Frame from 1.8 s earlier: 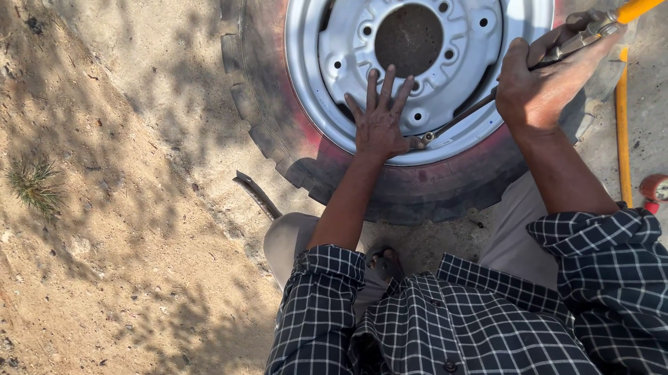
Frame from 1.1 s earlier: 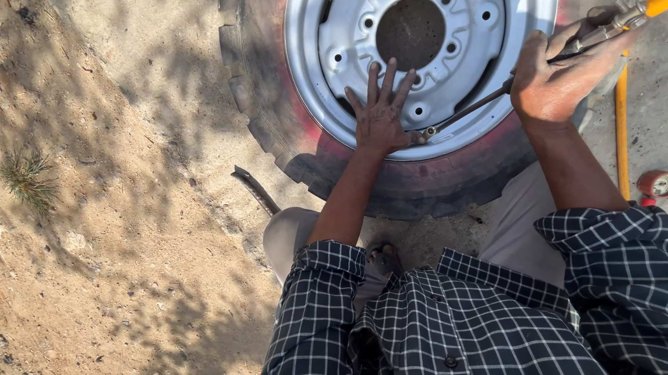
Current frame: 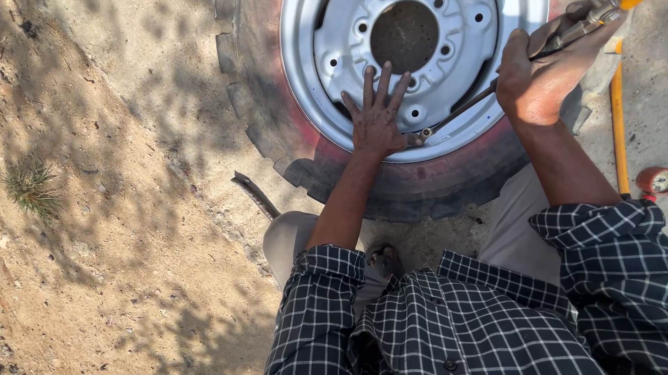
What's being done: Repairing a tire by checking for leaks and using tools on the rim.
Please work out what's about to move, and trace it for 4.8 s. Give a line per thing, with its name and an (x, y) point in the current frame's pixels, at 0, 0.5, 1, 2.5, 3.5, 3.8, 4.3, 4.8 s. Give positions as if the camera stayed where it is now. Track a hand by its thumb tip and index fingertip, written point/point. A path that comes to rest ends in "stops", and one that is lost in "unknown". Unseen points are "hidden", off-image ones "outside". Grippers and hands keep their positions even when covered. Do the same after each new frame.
metal tire inflator with yellow air hose: (564, 37) (556, 46) (562, 44) (538, 42) (459, 56) (476, 41) (469, 52) (485, 50)
right hand: (527, 40)/(624, 3) (520, 50)/(610, 22) (525, 52)/(609, 26) (506, 37)/(537, 5) (440, 51)/(452, 41) (455, 38)/(467, 24) (445, 52)/(458, 42) (442, 57)/(471, 37)

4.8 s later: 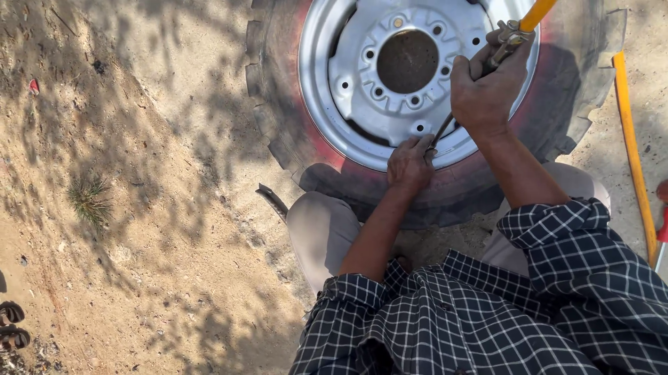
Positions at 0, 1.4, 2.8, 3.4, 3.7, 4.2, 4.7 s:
metal tire inflator with yellow air hose: (499, 55) (482, 63) (489, 50) (489, 54) (485, 64) (489, 64) (490, 61)

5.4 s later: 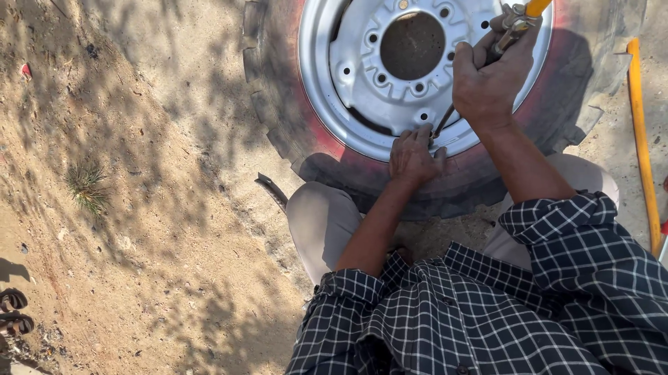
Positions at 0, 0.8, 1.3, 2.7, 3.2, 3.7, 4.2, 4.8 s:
metal tire inflator with yellow air hose: (505, 41) (487, 58) (489, 56) (486, 58) (497, 52) (505, 41) (502, 46) (506, 39)
left hand: (442, 151)/(425, 122) (436, 140)/(430, 123) (435, 141)/(429, 125) (434, 140)/(428, 126) (433, 142)/(428, 128) stops
right hand: (467, 46)/(500, 20) (449, 59)/(493, 30) (455, 66)/(510, 28) (451, 63)/(502, 30) (457, 60)/(487, 32) (462, 52)/(500, 21) (460, 54)/(499, 23) (463, 53)/(502, 18)

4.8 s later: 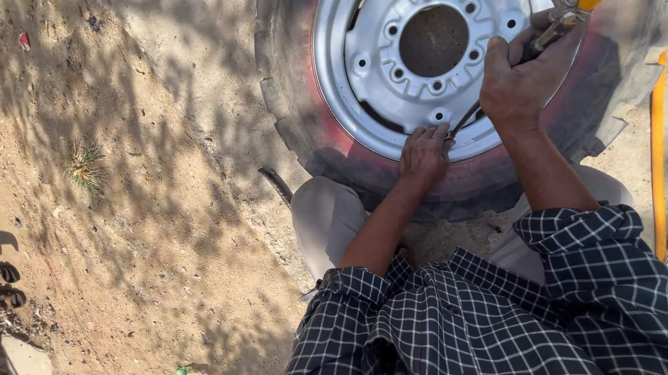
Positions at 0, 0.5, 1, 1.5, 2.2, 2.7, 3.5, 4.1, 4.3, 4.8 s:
metal tire inflator with yellow air hose: (545, 39) (547, 42) (543, 44) (540, 39) (540, 45) (555, 51) stops
right hand: (498, 50)/(546, 15) (501, 52)/(539, 22) (496, 52)/(532, 26) (497, 51)/(540, 16) (496, 50)/(533, 27) (498, 51)/(551, 24) (502, 48)/(545, 21) (506, 54)/(552, 25) (503, 53)/(545, 29) (501, 51)/(545, 30)

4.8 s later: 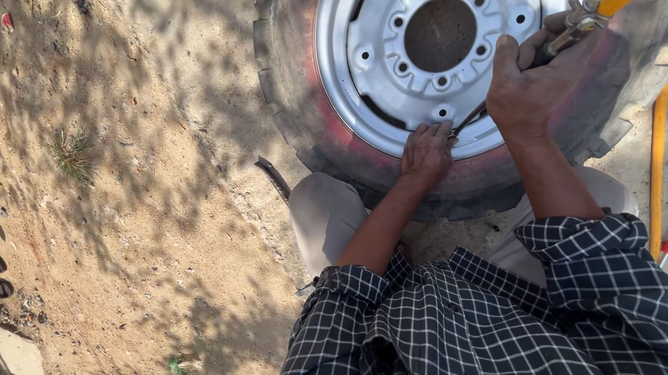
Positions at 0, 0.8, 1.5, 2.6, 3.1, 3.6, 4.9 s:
metal tire inflator with yellow air hose: (561, 42) (561, 41) (564, 38) (575, 41) (567, 39) (552, 43) (561, 40)
right hand: (507, 45)/(554, 24) (510, 57)/(591, 17) (514, 53)/(595, 16) (526, 55)/(602, 15) (519, 59)/(597, 23) (507, 58)/(577, 20) (512, 62)/(585, 25)

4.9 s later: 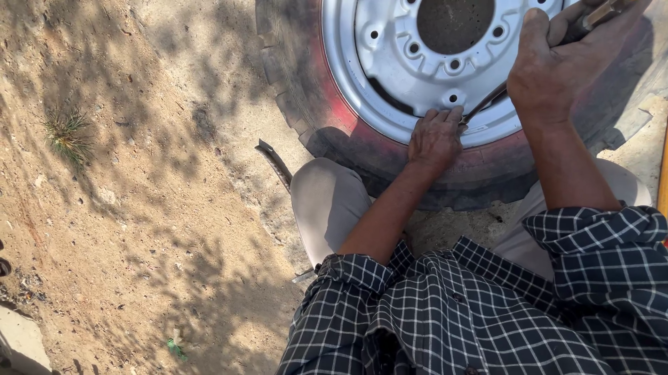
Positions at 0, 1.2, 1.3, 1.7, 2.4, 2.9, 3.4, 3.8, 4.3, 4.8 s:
metal tire inflator with yellow air hose: (593, 20) (585, 25) (582, 18) (583, 16) (574, 32) (572, 26) (570, 28) (564, 32) (559, 29) (562, 35)
right hand: (537, 43)/(624, 4) (529, 36)/outside (528, 34)/outside (527, 34)/outside (522, 41)/(588, 5) (522, 37)/outside (521, 45)/(607, 10) (515, 47)/(601, 10) (512, 45)/(600, 5) (514, 47)/(598, 10)

